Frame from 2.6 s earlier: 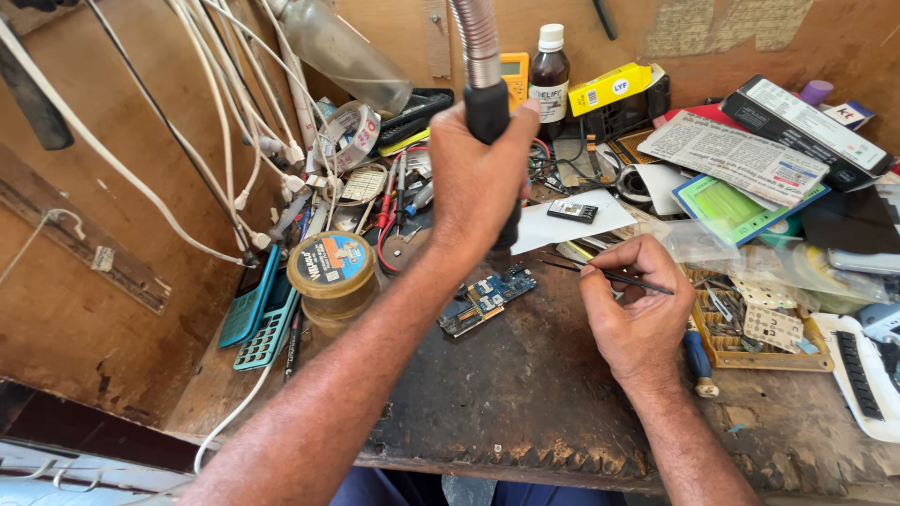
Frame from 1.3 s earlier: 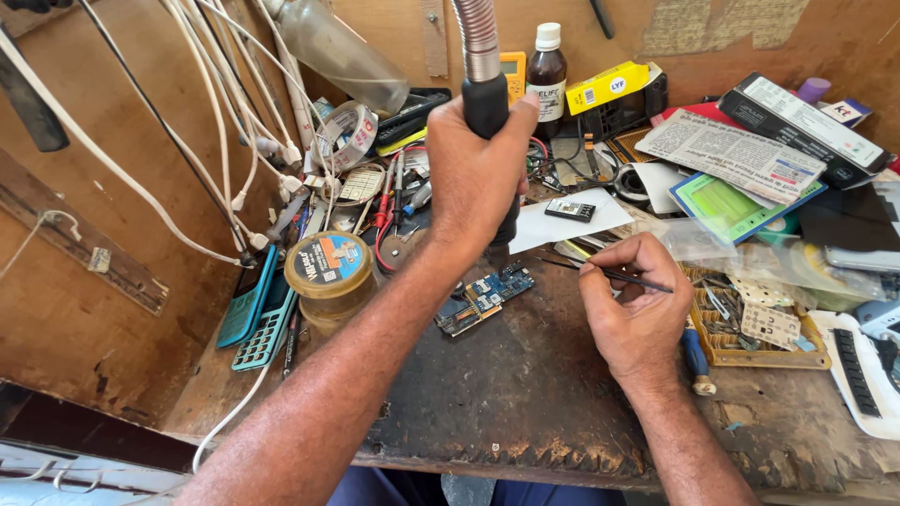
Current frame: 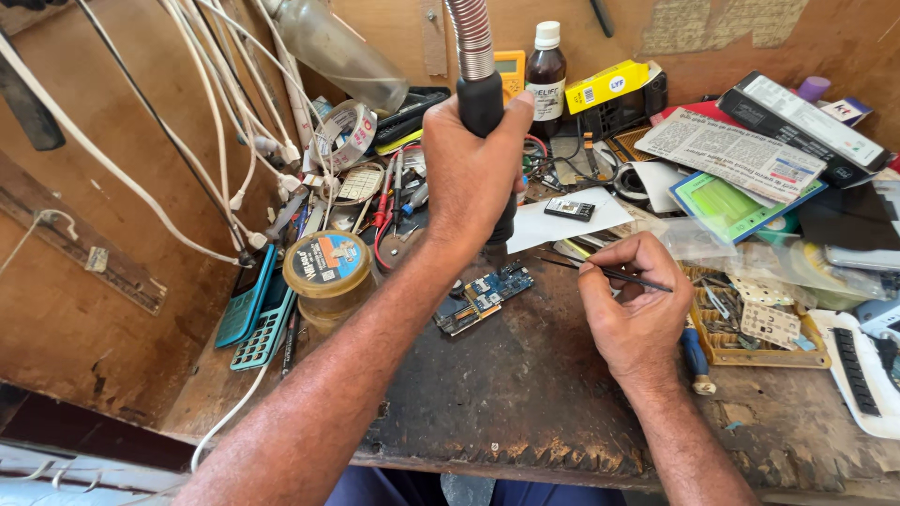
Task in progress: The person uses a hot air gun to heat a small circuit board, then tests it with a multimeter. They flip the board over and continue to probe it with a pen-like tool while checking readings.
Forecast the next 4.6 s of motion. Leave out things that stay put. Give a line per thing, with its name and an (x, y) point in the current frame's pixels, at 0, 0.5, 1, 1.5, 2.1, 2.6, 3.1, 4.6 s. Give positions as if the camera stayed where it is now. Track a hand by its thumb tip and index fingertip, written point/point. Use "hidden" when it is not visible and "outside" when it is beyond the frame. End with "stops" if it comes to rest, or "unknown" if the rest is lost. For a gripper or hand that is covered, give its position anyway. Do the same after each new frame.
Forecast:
hot air gun with black handle: (482, 115) (489, 118) (501, 117) (498, 112) (482, 119) (494, 121) (497, 110) (500, 112)
left hand: (531, 93)/(517, 138) (535, 97)/(524, 138) (545, 95)/(535, 135) (541, 90)/(529, 134) (530, 96)/(517, 140) (540, 101)/(528, 142) (541, 90)/(529, 128) (547, 92)/(532, 131)

